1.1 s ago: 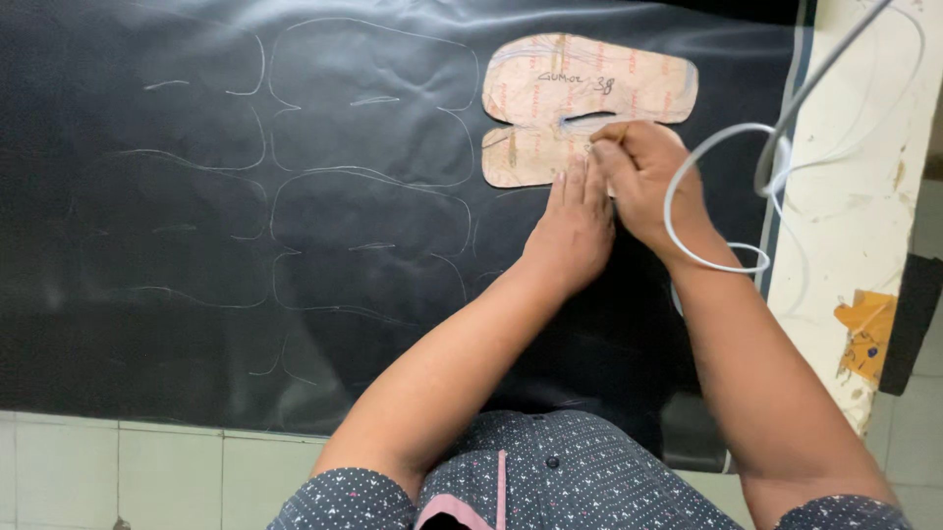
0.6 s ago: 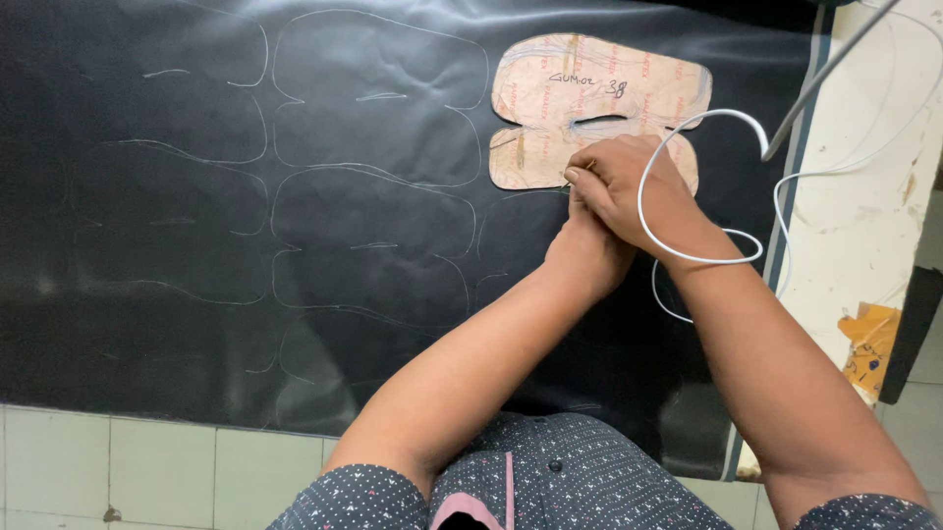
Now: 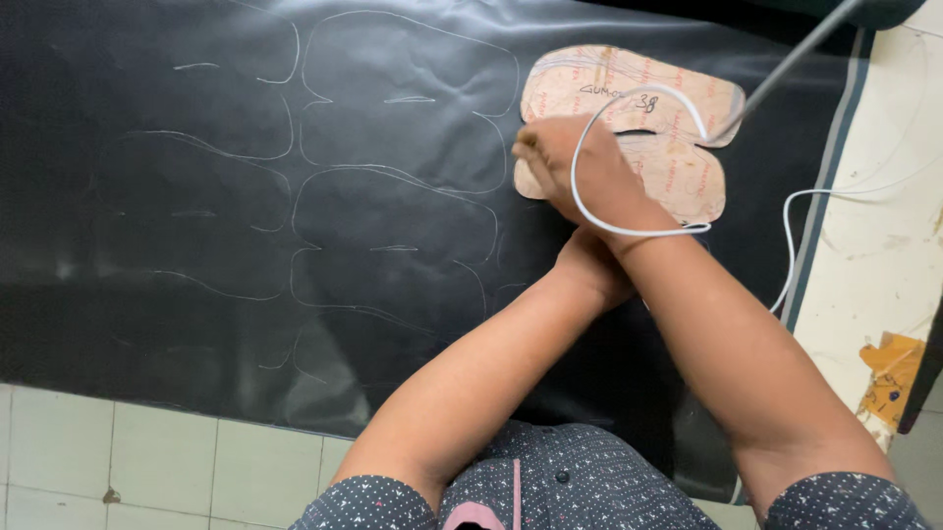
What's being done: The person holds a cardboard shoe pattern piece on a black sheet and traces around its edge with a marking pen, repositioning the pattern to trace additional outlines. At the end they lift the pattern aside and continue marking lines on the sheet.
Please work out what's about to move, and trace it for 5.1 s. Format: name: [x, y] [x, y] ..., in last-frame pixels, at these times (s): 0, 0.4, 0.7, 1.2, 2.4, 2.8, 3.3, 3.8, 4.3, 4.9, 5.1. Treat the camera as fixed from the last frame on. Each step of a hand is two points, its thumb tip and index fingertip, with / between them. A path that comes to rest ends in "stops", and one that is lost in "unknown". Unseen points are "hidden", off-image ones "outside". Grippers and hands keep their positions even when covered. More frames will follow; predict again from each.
cardboard shoe pattern: [626, 130] [629, 126] [626, 130] [626, 135] [627, 135] [630, 134] [633, 134] [628, 136] [563, 218] [556, 230] [556, 229]
thin yellow marking pen: [525, 140] [561, 116] [552, 34] [767, 89] hidden [695, 137] [704, 120] [808, 170] [788, 142] [777, 135] [757, 159]
left hand: [657, 253]/[663, 211] [645, 246]/[648, 198] [640, 246]/[641, 208] [634, 254]/[635, 198] [619, 126]/[628, 170] [615, 200]/[627, 188] [613, 205]/[629, 188] [618, 218]/[630, 157] [546, 319]/[542, 264] [536, 323]/[533, 276] [535, 323]/[534, 276]
right hand: [517, 150]/[523, 145] [552, 113]/[557, 112] [547, 40]/[553, 36] [761, 92]/[760, 95] [588, 203]/[583, 196] [683, 137]/[675, 138] [680, 118]/[684, 119] [818, 143]/[786, 142] [789, 131]/[770, 132] [771, 123]/[758, 129] [774, 145]/[762, 152]

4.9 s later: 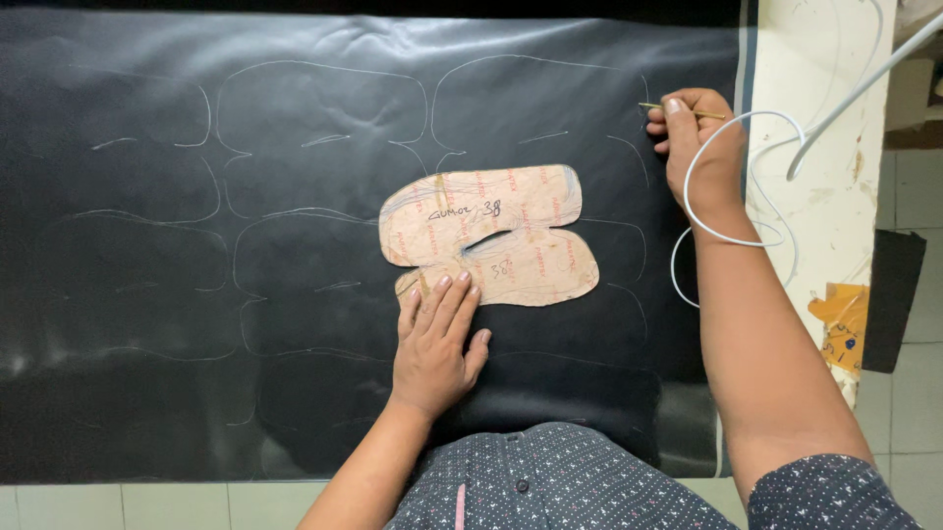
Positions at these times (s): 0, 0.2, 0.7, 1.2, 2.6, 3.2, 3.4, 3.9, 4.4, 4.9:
cardboard shoe pattern: [488, 238] [488, 238] [487, 238] [487, 237] [343, 369] outside outside outside outside outside
thin yellow marking pen: [682, 110] [669, 136] [681, 195] [685, 199] [683, 329] [680, 323] [675, 319] [600, 375] [478, 324] [478, 325]
left hand: [485, 334]/[473, 288] [484, 334]/[473, 288] [485, 334]/[474, 287] [484, 333]/[473, 288] [364, 455]/[314, 452] outside outside outside outside outside
right hand: [674, 100]/[665, 107] [681, 120]/[673, 129] [664, 184]/[659, 185] [670, 189]/[662, 193] [659, 324]/[654, 316] [653, 320]/[654, 317] [652, 318]/[653, 316] [584, 379]/[578, 385] [459, 324]/[459, 315] [451, 324]/[456, 319]

